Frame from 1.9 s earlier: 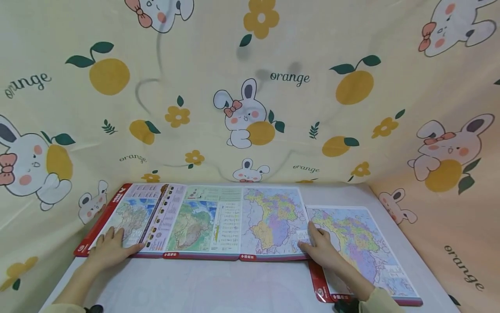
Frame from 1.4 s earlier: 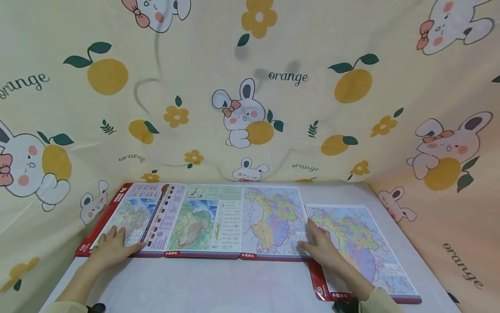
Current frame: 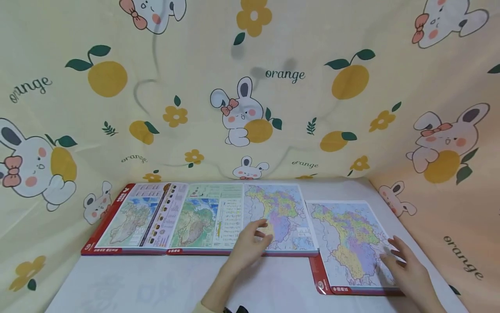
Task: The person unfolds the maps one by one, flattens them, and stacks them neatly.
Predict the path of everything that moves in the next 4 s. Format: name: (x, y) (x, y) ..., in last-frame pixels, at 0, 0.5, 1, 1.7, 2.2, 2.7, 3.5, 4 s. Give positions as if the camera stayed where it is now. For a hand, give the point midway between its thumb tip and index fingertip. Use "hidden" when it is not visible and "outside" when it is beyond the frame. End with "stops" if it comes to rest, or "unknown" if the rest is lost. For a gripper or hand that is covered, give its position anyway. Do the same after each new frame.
red-edged trifold China map: (352, 242) (352, 242) (353, 243) (357, 243) (363, 244) (370, 242) (372, 223) (364, 206)
left hand: (274, 228) (327, 274) (325, 288) (340, 283) (335, 261) (337, 253) (320, 237) (303, 223)
right hand: (390, 241) (398, 262) (398, 267) (410, 261) (423, 269) (427, 266) (434, 243) (436, 231)

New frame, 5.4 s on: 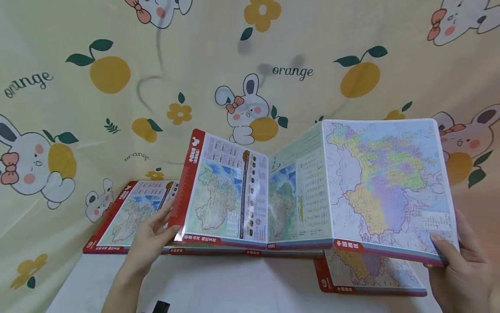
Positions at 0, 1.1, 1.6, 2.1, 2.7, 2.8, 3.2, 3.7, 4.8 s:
red-edged trifold China map: (301, 193) (232, 208) (225, 214) (226, 214) (214, 213) stops
left hand: (183, 209) (112, 213) (111, 223) (119, 231) (148, 234) (147, 235) (145, 236) (153, 231) (282, 228)
right hand: (448, 217) (349, 208) (333, 219) (325, 230) (313, 236) (311, 237) (309, 239) (312, 234) (391, 235)

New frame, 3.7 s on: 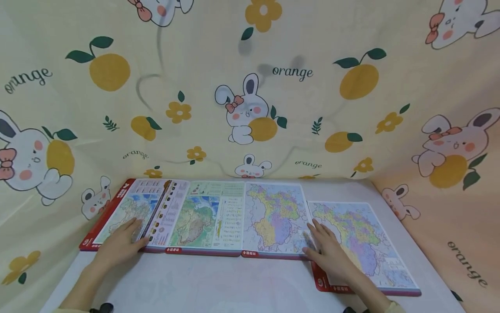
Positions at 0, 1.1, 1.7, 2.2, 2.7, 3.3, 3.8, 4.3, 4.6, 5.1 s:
red-edged trifold China map: (358, 243) (358, 243) (358, 243) (358, 243) (360, 241) (365, 247) (367, 252) (387, 251) (387, 249) (367, 237)
left hand: (150, 230) (280, 228) (317, 266) (325, 282) (327, 282) (333, 284) (335, 282) (340, 274) (337, 258) (322, 232)
right hand: (310, 235) (388, 237) (397, 251) (396, 256) (411, 250) (417, 261) (412, 258) unknown

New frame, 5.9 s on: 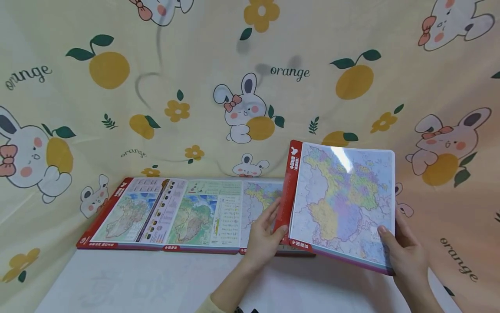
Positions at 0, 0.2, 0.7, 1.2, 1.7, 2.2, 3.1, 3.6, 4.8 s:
red-edged trifold China map: (339, 203) (335, 200) (325, 189) (318, 179) (303, 177) (274, 176) (229, 208) (227, 213) (210, 214)
left hand: (289, 211) (284, 209) (268, 204) (241, 199) (200, 193) (148, 186) (107, 205) (113, 220) (123, 230)
right hand: (392, 214) (389, 210) (384, 197) (395, 186) (419, 183) (401, 184) (336, 204) (324, 214) (301, 226)

